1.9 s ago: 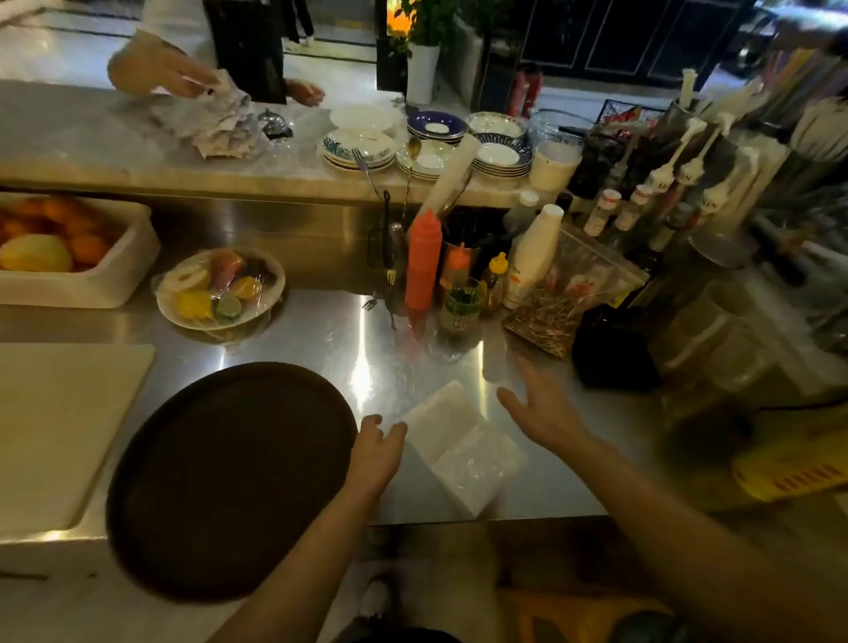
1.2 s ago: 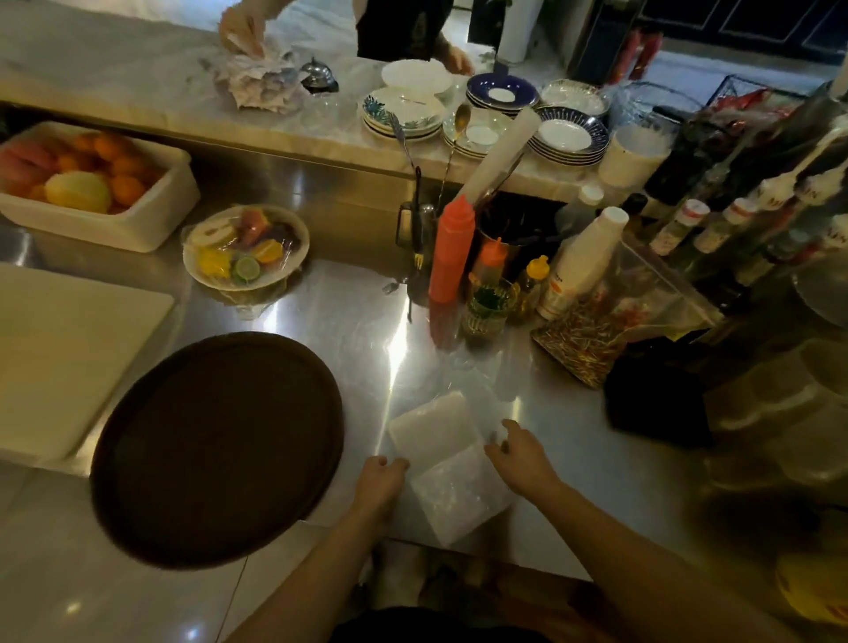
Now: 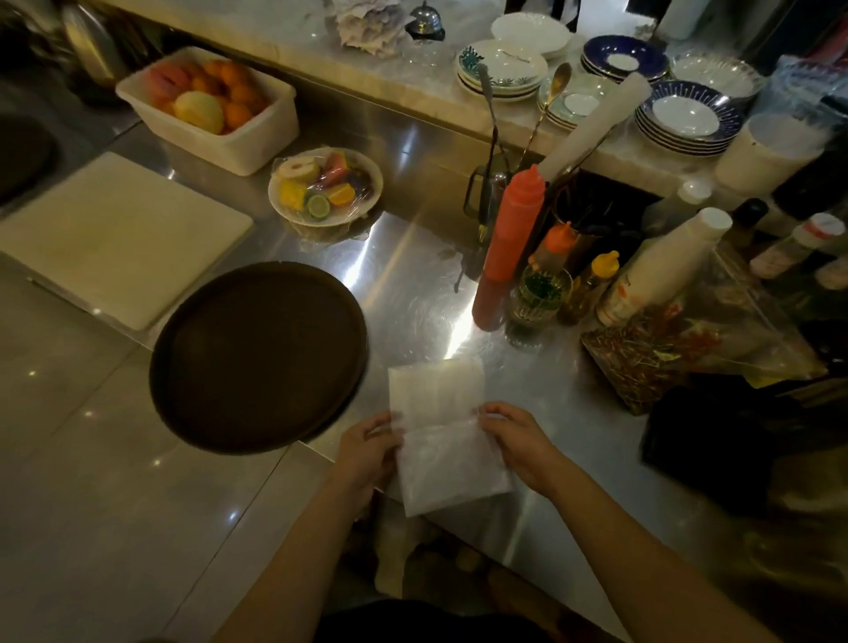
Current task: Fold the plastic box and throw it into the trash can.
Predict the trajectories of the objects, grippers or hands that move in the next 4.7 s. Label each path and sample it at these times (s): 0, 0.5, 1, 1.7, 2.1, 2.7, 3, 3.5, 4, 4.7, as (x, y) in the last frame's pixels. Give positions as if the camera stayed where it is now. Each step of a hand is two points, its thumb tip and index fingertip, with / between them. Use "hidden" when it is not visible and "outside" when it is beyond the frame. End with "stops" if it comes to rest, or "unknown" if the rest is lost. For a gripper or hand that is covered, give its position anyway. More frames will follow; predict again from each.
translucent flat plastic box: (447, 435) (372, 444) (160, 536) outside outside outside outside outside hidden hidden
left hand: (400, 440)/(402, 420) (330, 447)/(333, 426) (128, 551)/(143, 514) outside outside outside outside outside unknown
right hand: (480, 421)/(470, 415) (417, 418)/(414, 408) (227, 482)/(226, 464) outside outside outside outside outside unknown

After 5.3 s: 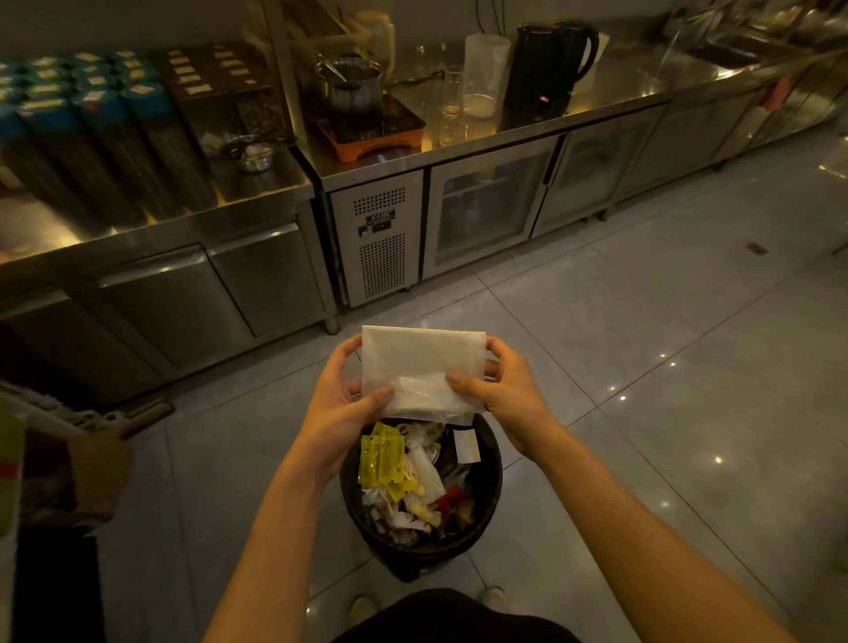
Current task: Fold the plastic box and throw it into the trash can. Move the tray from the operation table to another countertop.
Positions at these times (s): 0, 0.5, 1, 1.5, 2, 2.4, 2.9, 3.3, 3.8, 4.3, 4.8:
translucent flat plastic box: (423, 374) (425, 373) (424, 425) (434, 470) (430, 472) (402, 463) (402, 463) (402, 463) (402, 463) (402, 463) hidden
left hand: (396, 394)/(371, 340) (389, 393)/(392, 366) (383, 451)/(382, 406) (401, 499)/(393, 453) (400, 496)/(390, 453) (404, 481)/(388, 452) (392, 465)/(386, 448) (395, 464)/(394, 444) (539, 520)/(537, 489) outside unknown
right hand: (447, 378)/(461, 343) (465, 388)/(461, 363) (468, 436)/(458, 403) (469, 478)/(465, 447) (461, 480)/(459, 446) (451, 474)/(454, 439) (444, 462)/(449, 436) (451, 462)/(464, 435) (603, 555)/(620, 517) outside unknown

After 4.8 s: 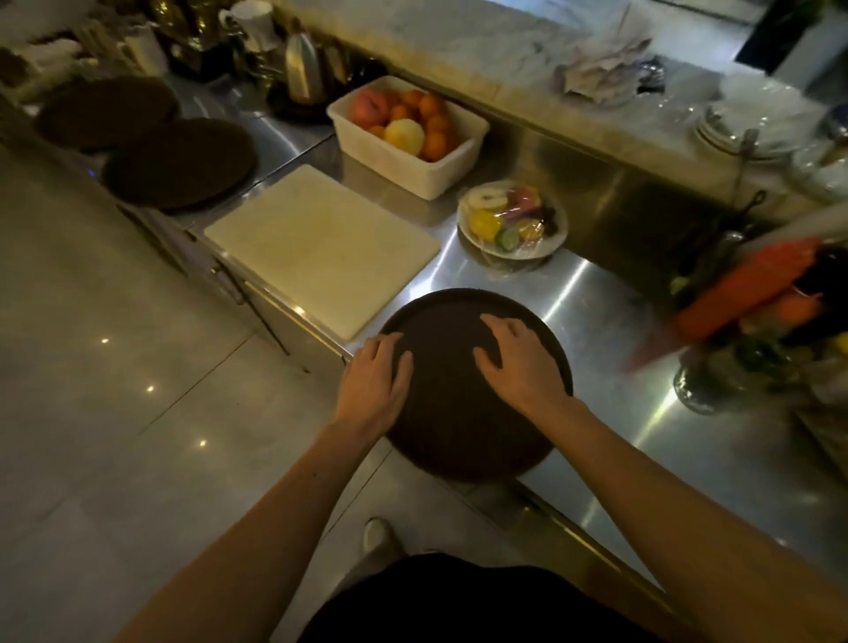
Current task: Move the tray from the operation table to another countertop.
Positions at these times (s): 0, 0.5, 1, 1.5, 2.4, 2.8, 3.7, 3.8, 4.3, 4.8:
round dark brown tray: (469, 384) (456, 379) (464, 380) (468, 385) (453, 341) (348, 327) (19, 352) (19, 326) (42, 215) (5, 172)
left hand: (408, 351)/(401, 335) (386, 353)/(378, 340) (398, 359)/(378, 343) (414, 354)/(377, 363) (385, 334)/(334, 323) (262, 341)/(198, 349) outside outside outside outside
right hand: (477, 347)/(487, 310) (520, 392)/(554, 365) (540, 404)/(574, 383) (528, 396)/(568, 392) (530, 329)/(561, 319) (429, 288)/(454, 271) (130, 276)/(163, 250) (128, 261)/(160, 238) (133, 180)/(163, 166) (99, 149)/(131, 136)

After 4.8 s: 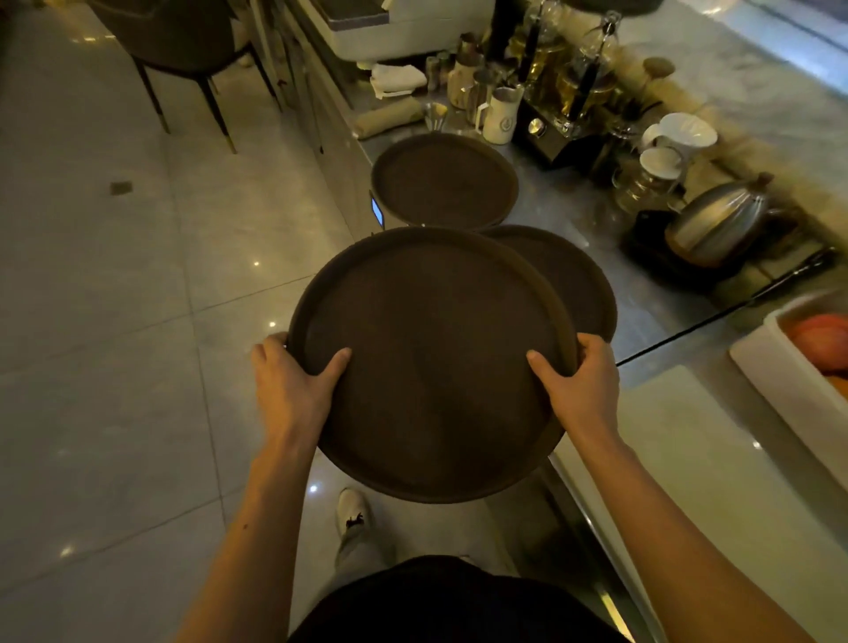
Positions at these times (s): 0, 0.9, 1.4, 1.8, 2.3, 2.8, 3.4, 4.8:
round dark brown tray: (432, 363) (474, 307) (503, 305) (500, 309) (509, 316) (514, 327) (517, 326) (514, 314)
left hand: (346, 346)/(286, 329) (419, 249)/(388, 226) (460, 247)/(437, 222) (463, 244)/(446, 220) (469, 252)/(458, 229) (492, 257)/(493, 233) (474, 259)/(469, 233) (477, 254)/(467, 228)
right hand: (534, 348)/(569, 334) (550, 309)/(587, 315) (571, 311)/(602, 325) (556, 317)/(587, 336) (562, 326)/(589, 347) (568, 342)/(593, 365) (576, 341)/(597, 364) (585, 324)/(608, 329)

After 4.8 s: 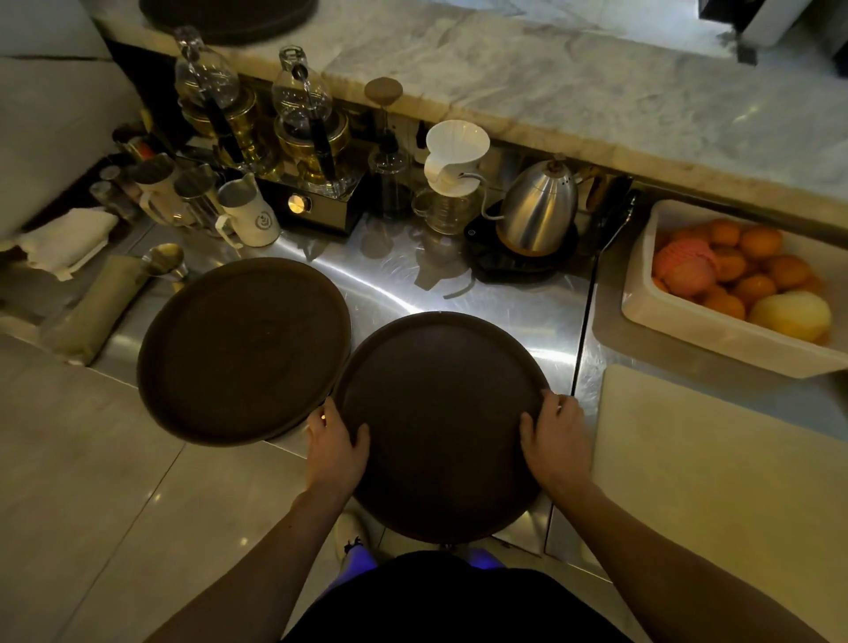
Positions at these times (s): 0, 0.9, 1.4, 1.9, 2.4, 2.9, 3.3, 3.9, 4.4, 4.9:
round dark brown tray: (441, 427) (469, 414) (469, 414) (469, 414) (469, 414) (469, 414) (469, 414) (469, 414) (469, 414) hidden
round dark brown tray: (244, 350) (244, 350) (244, 350) (243, 351) (240, 357) (198, 371) (223, 387) (363, 443) (440, 456) (436, 437)
left hand: (366, 424)/(329, 397) (107, 465)/(85, 450) (120, 419)/(103, 406) (164, 383)/(138, 367) (168, 374)/(136, 366) (114, 380)/(69, 358) (149, 384)/(116, 344) (297, 411)/(275, 355) (381, 433)/(347, 387) (375, 411)/(350, 375)
right hand: (526, 412)/(544, 395) (231, 380)/(249, 341) (256, 350)/(276, 314) (304, 338)/(323, 307) (303, 328)/(325, 303) (273, 336)/(301, 309) (310, 379)/(356, 342) (454, 467)/(513, 449) (529, 473)/(569, 454) (520, 460)/(560, 446)

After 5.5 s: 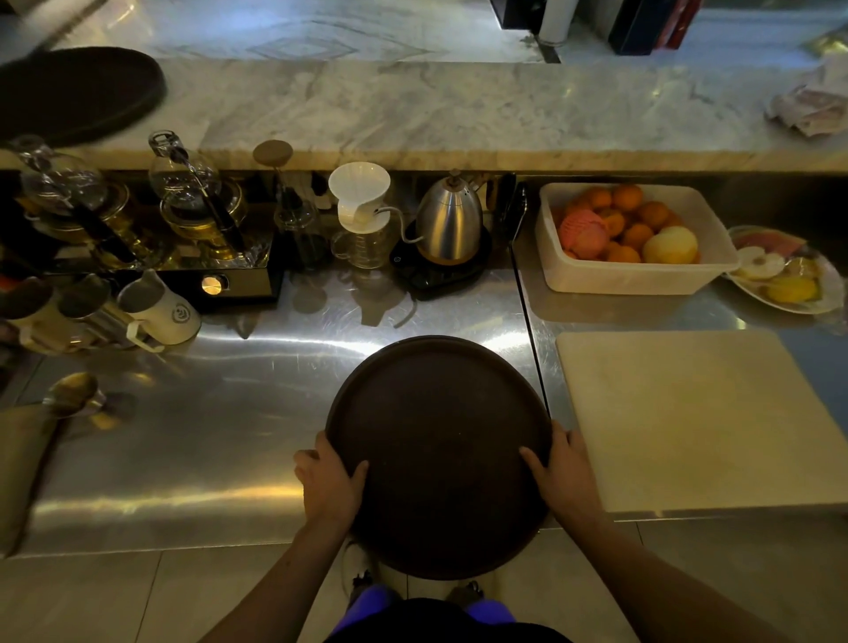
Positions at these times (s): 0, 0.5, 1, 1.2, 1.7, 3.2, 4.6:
round dark brown tray: (439, 457) (438, 457) (440, 455) (440, 454) (441, 446) (417, 449) outside
left hand: (367, 465)/(332, 440) (366, 463)/(330, 438) (353, 455)/(328, 436) (343, 459)/(328, 434) (338, 452)/(327, 422) (275, 457)/(282, 471) outside
right hand: (521, 449)/(545, 426) (521, 447)/(546, 422) (521, 444)/(548, 416) (524, 438)/(542, 411) (536, 432)/(544, 440) (540, 410)/(538, 439) (145, 58)/(170, 111)

